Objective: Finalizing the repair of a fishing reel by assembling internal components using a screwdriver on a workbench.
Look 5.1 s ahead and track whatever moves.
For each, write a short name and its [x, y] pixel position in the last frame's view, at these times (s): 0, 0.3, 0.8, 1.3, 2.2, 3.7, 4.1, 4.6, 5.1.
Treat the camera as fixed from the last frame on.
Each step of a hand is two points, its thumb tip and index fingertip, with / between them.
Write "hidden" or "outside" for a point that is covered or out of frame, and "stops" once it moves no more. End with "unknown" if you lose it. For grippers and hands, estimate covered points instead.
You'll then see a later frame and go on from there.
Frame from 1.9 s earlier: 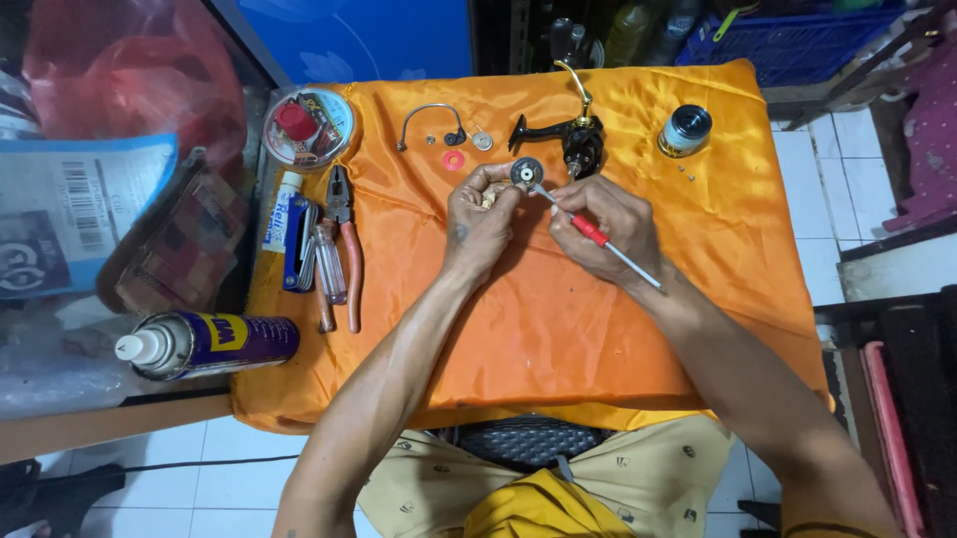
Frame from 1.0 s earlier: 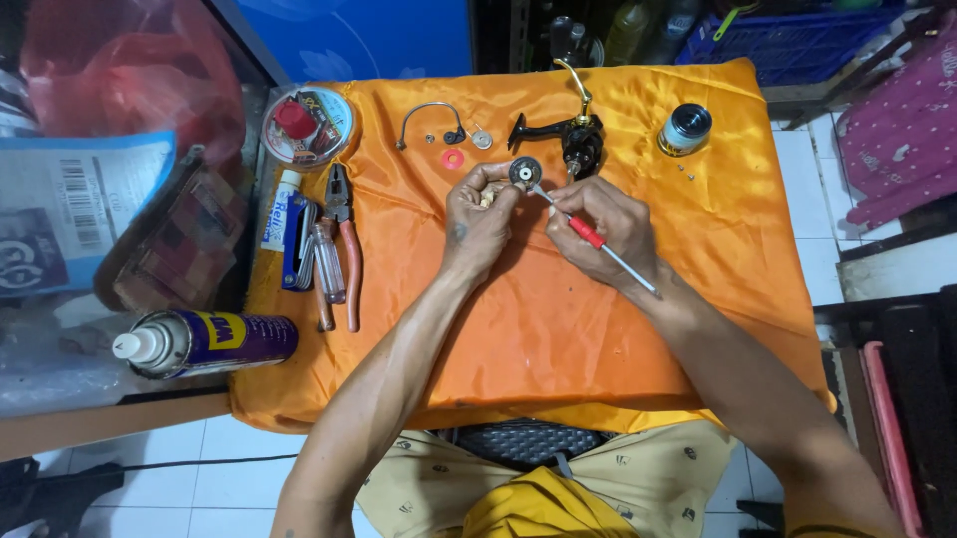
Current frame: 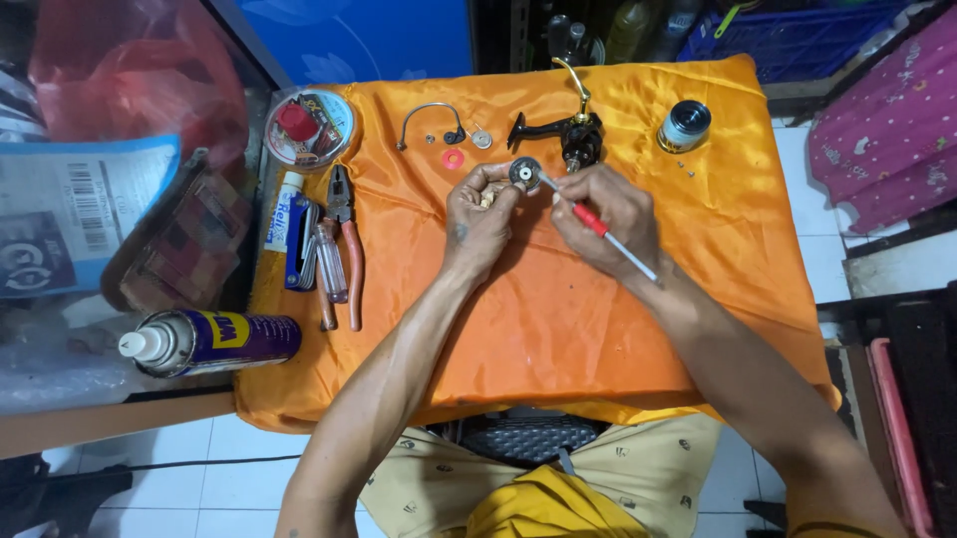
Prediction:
left hand: [523, 187]/[524, 170] [517, 189]/[519, 173] [517, 186]/[517, 169] [518, 185]/[520, 168] [519, 183]/[519, 166] [515, 183]/[524, 160] [512, 182]/[531, 149] stops

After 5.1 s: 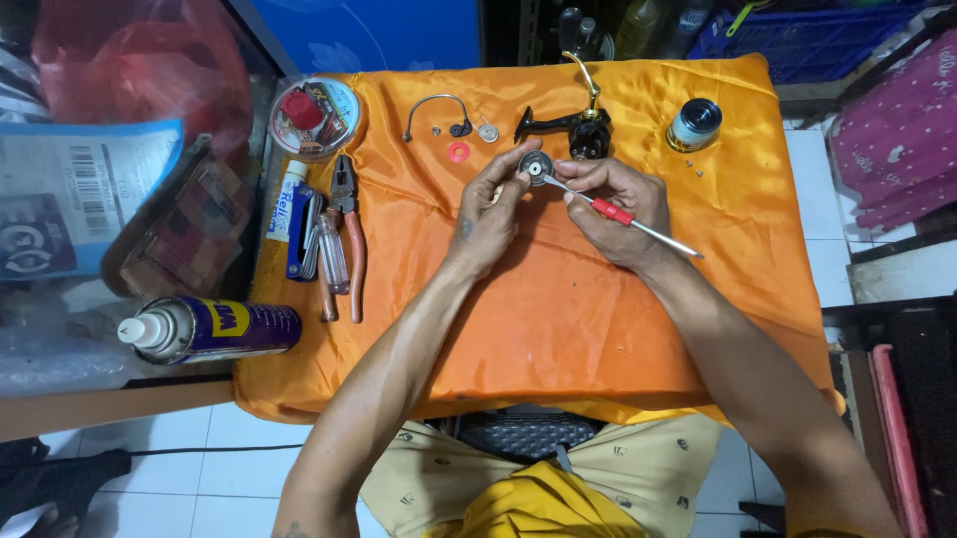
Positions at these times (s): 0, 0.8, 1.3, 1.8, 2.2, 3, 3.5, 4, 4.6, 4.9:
left hand: [526, 175]/[538, 139] [541, 180]/[544, 147] [536, 179]/[540, 162] [535, 177]/[539, 147] [533, 180]/[532, 148] [528, 185]/[523, 164] [524, 180]/[524, 156] [535, 176]/[546, 147] stops

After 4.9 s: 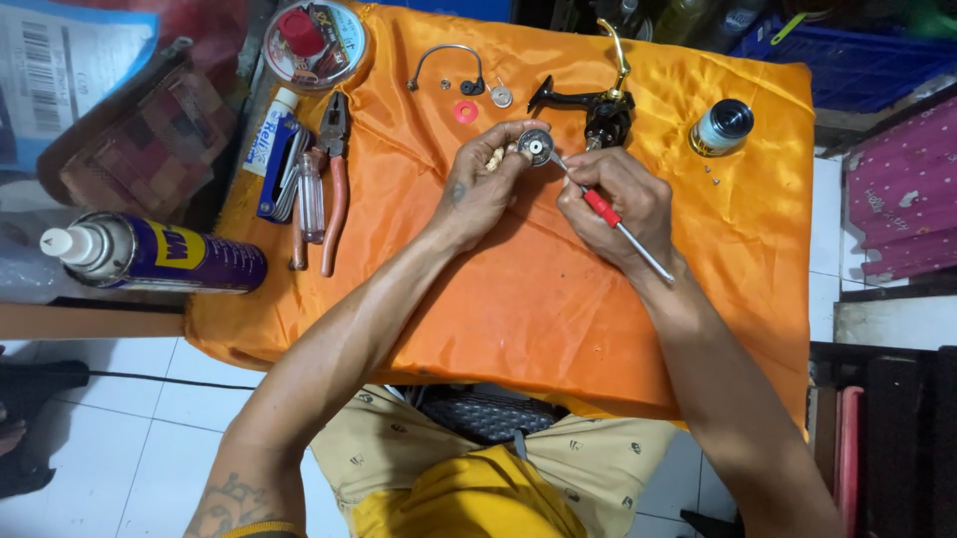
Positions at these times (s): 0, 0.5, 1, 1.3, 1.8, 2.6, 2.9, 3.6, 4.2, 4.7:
left hand: [534, 153]/[551, 123] [527, 159]/[545, 131] [528, 158]/[547, 128] [537, 155]/[556, 126] [535, 154]/[552, 124] [539, 156]/[537, 134] [545, 158]/[550, 133] [544, 166]/[544, 145] [550, 168]/[555, 152] [550, 171]/[555, 159]

